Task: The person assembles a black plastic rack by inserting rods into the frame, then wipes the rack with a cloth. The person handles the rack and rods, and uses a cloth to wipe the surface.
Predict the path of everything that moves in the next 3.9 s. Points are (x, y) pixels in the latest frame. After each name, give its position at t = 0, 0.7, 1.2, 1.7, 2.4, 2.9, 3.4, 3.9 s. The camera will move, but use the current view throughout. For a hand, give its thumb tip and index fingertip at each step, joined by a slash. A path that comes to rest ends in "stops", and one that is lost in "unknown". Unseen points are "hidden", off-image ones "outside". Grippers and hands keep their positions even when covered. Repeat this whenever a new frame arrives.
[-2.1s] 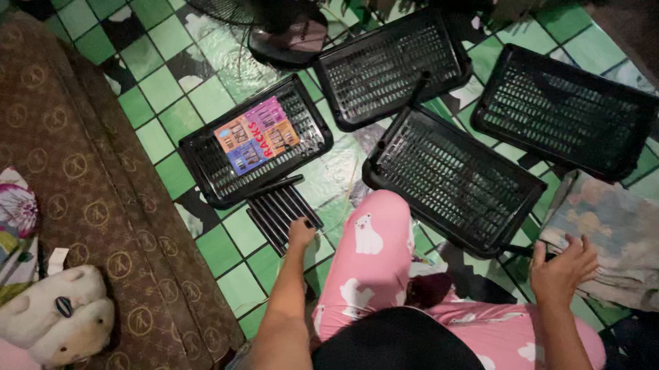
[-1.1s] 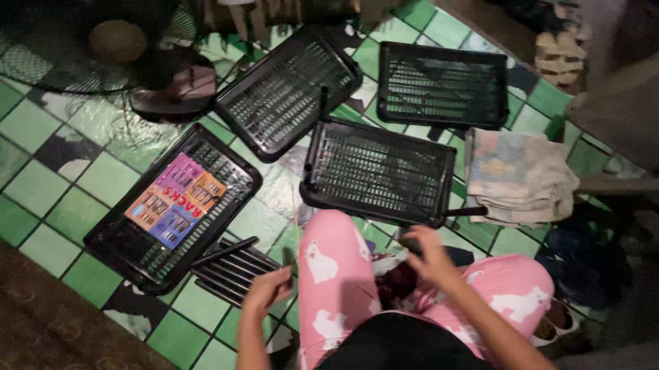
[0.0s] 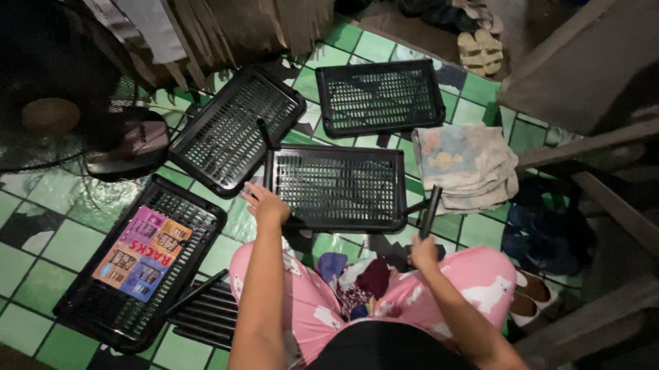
black plastic rod: (428, 218) (433, 216) (417, 174) (393, 178) (417, 149) (416, 150) (416, 146) (413, 145)
left hand: (281, 205)/(255, 186) (288, 203)/(259, 184) (335, 200)/(325, 171) (364, 197)/(363, 183) (329, 197)/(321, 182) (328, 198)/(321, 185) (327, 189)/(320, 174) (228, 277)/(224, 273)
right hand: (416, 226)/(418, 235) (428, 221)/(434, 229) (396, 194)/(401, 180) (403, 160)/(411, 149) (417, 140)/(424, 134) (416, 138)/(424, 131) (407, 134)/(426, 111) (386, 214)/(388, 189)

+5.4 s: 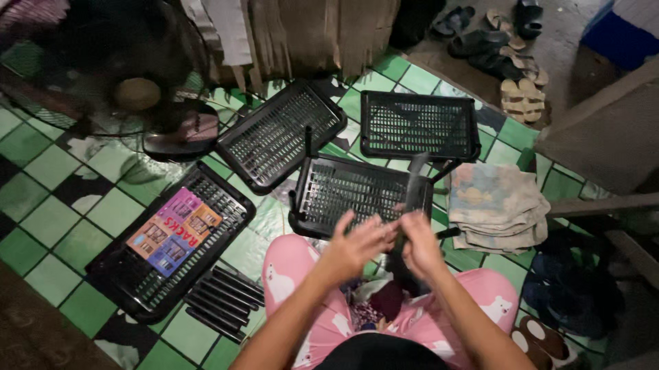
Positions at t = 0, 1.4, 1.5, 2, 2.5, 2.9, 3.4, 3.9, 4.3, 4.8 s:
black slotted rack tray with corner posts: (362, 200) (362, 200) (362, 200) (359, 204) (375, 200) (381, 208) stops
black slotted rack tray: (280, 136) (280, 136) (280, 136) (280, 136) (280, 136) (280, 136) (270, 140) (273, 133) (287, 105) (320, 87)
black plastic rod: (445, 171) (445, 171) (445, 171) (445, 171) (462, 171) (476, 178) stops
black plastic rod: (414, 192) (456, 170) (466, 170) (478, 167) (471, 198) (498, 200) (498, 208) (504, 216) (512, 217) (521, 216)
left hand: (368, 249)/(375, 242) (290, 198)/(289, 187) (290, 200)/(289, 189) (290, 199)/(289, 189) (308, 191)/(309, 181) (290, 176)/(294, 174) (263, 169)/(273, 167) (267, 164)/(274, 160) (269, 142)/(276, 143) (274, 130)/(279, 133)
right hand: (408, 219)/(399, 211) (444, 190)/(445, 190) (452, 186)/(454, 185) (449, 184)/(460, 183) (464, 235)/(475, 234) (481, 229)/(486, 232) (484, 238)/(490, 242) (488, 246)/(494, 248) (488, 244)/(494, 247) (488, 239)/(493, 243)

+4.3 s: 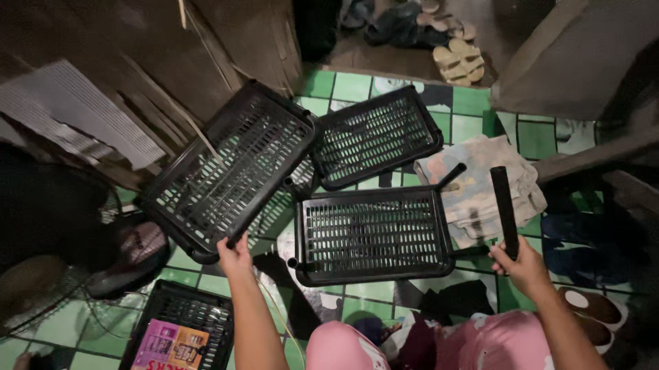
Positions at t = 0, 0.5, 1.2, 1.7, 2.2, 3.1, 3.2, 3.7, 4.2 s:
black slotted rack tray with corner posts: (372, 235) (372, 235) (372, 235) (372, 235) (375, 243) (394, 218) (395, 217) (405, 214) (405, 216)
black slotted rack tray: (231, 171) (257, 149) (408, 214) (417, 197) (427, 204) (488, 168) (493, 166) (508, 167) (506, 165)
black plastic rod: (506, 213) (511, 208) (583, 218) (603, 194) (613, 200) (649, 226) (657, 227) outside outside
left hand: (221, 232)/(229, 227) (215, 227)/(223, 225) (328, 273)/(330, 269) (289, 251)/(279, 233) (311, 253)/(305, 241) (404, 235)/(403, 215) (414, 235)/(413, 213) (447, 232)/(447, 208) (452, 225)/(451, 201)
right hand: (493, 249)/(501, 248) (492, 245)/(498, 246) (521, 242)/(539, 245) (548, 225)/(557, 228) (555, 224)/(568, 228) (589, 228)/(599, 238) (594, 228)/(604, 239) (605, 238)/(614, 242) (605, 237)/(614, 246)

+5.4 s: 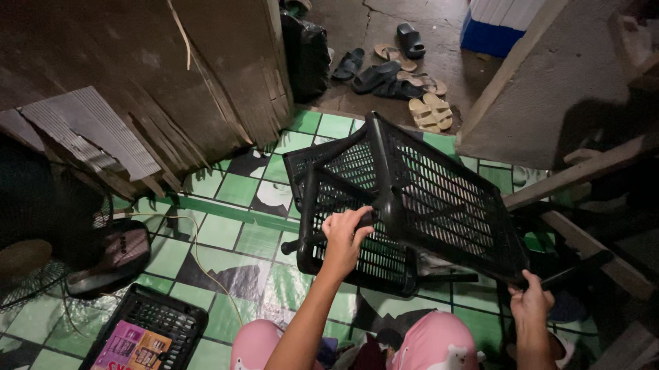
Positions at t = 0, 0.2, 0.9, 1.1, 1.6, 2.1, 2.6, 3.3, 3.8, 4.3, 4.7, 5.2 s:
black slotted rack tray with corner posts: (358, 236) (358, 236) (356, 233) (355, 233) (353, 236) (348, 237) (343, 245) (340, 256) (337, 258) (337, 258) (342, 256) (344, 256)
black slotted rack tray: (445, 200) (445, 199) (442, 202) (444, 201) (439, 202) (420, 202) (393, 208) (350, 232) (348, 236) stops
black plastic rod: (573, 270) (572, 270) (572, 259) (572, 258) (562, 260) (541, 259) (518, 253) (467, 238) (466, 240) (460, 243) (453, 246) (457, 250)
left hand: (372, 229)/(370, 210) (371, 229)/(370, 210) (369, 228)/(360, 202) (368, 229)/(362, 205) (368, 227)/(365, 215) (357, 226)/(353, 218) (315, 228)/(316, 219) (253, 260)/(248, 241) (254, 258)/(253, 235) (248, 260)/(248, 236) stops
right hand: (526, 265)/(533, 267) (525, 265)/(533, 269) (521, 258)/(529, 266) (521, 257)/(530, 263) (516, 257)/(525, 262) (499, 258)/(507, 264) (480, 255)/(487, 264) (435, 269)/(447, 269) (433, 267)/(442, 271) (428, 272)/(443, 273) (425, 276)/(442, 273) (422, 276)/(435, 270)

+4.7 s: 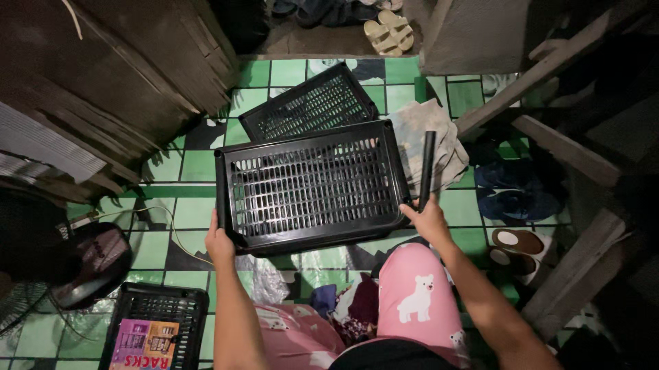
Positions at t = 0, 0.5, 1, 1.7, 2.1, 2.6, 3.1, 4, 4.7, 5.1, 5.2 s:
black slotted rack tray with corner posts: (317, 208) (318, 207) (301, 215) (289, 221) stops
black slotted rack tray: (312, 187) (310, 187) (295, 196) (288, 204) stops
black plastic rod: (426, 172) (432, 175) (405, 182) (419, 153) (410, 131) (403, 131) (401, 128) (396, 132) (395, 258) (403, 248) (392, 243)
left hand: (221, 231)/(214, 210) (219, 231)/(213, 207) (198, 226)/(195, 206) (386, 158)/(368, 129) (389, 158)/(373, 137) (385, 160)/(372, 138) (385, 166)/(371, 144) (382, 166)/(368, 137) (340, 262)/(306, 242) stops
right hand: (403, 208)/(420, 201) (401, 208)/(414, 199) (391, 213)/(396, 213) (409, 173)/(400, 176) (386, 152)/(386, 153) (382, 160)/(382, 156) (381, 158)/(384, 154) (382, 166)/(386, 151) (394, 271)/(405, 260) (402, 271)/(413, 264) (398, 271)/(410, 268)

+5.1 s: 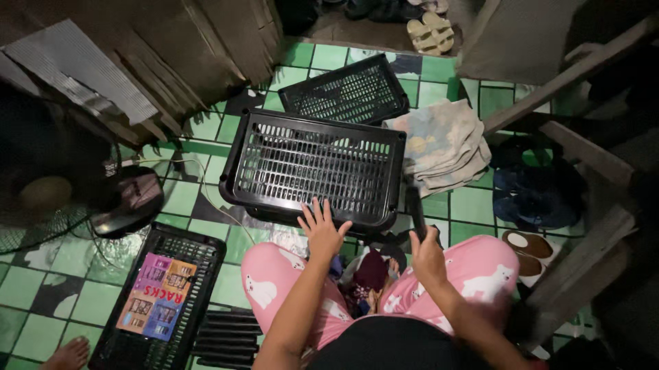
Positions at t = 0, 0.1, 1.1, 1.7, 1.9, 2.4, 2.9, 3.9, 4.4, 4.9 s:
black slotted rack tray with corner posts: (309, 189) (309, 189) (309, 189) (320, 188) (318, 184) (342, 172) (341, 172) (352, 174) stops
black slotted rack tray: (312, 170) (312, 170) (312, 170) (319, 171) (319, 164) (346, 156) (345, 154) (352, 154) stops
black plastic rod: (416, 216) (405, 213) (420, 121) (408, 179) (404, 147) (399, 128) (258, 126) (303, 207) (329, 211) (174, 258)
left hand: (351, 223)/(324, 201) (350, 222)/(323, 200) (346, 211)/(328, 195) (228, 169)/(206, 167) (232, 180)/(222, 173) (282, 206)/(269, 192) (283, 206)/(277, 197) (278, 226)/(267, 202) (341, 215)/(344, 202) (198, 272)/(188, 256)
right hand: (412, 236)/(423, 233) (407, 239)/(420, 239) (419, 151)/(433, 152) (388, 195)/(396, 190) (392, 176)/(410, 174) (388, 138)/(409, 139) (278, 153)/(291, 148) (327, 225)/(339, 214) (361, 243)/(366, 222) (451, 248)/(450, 248)

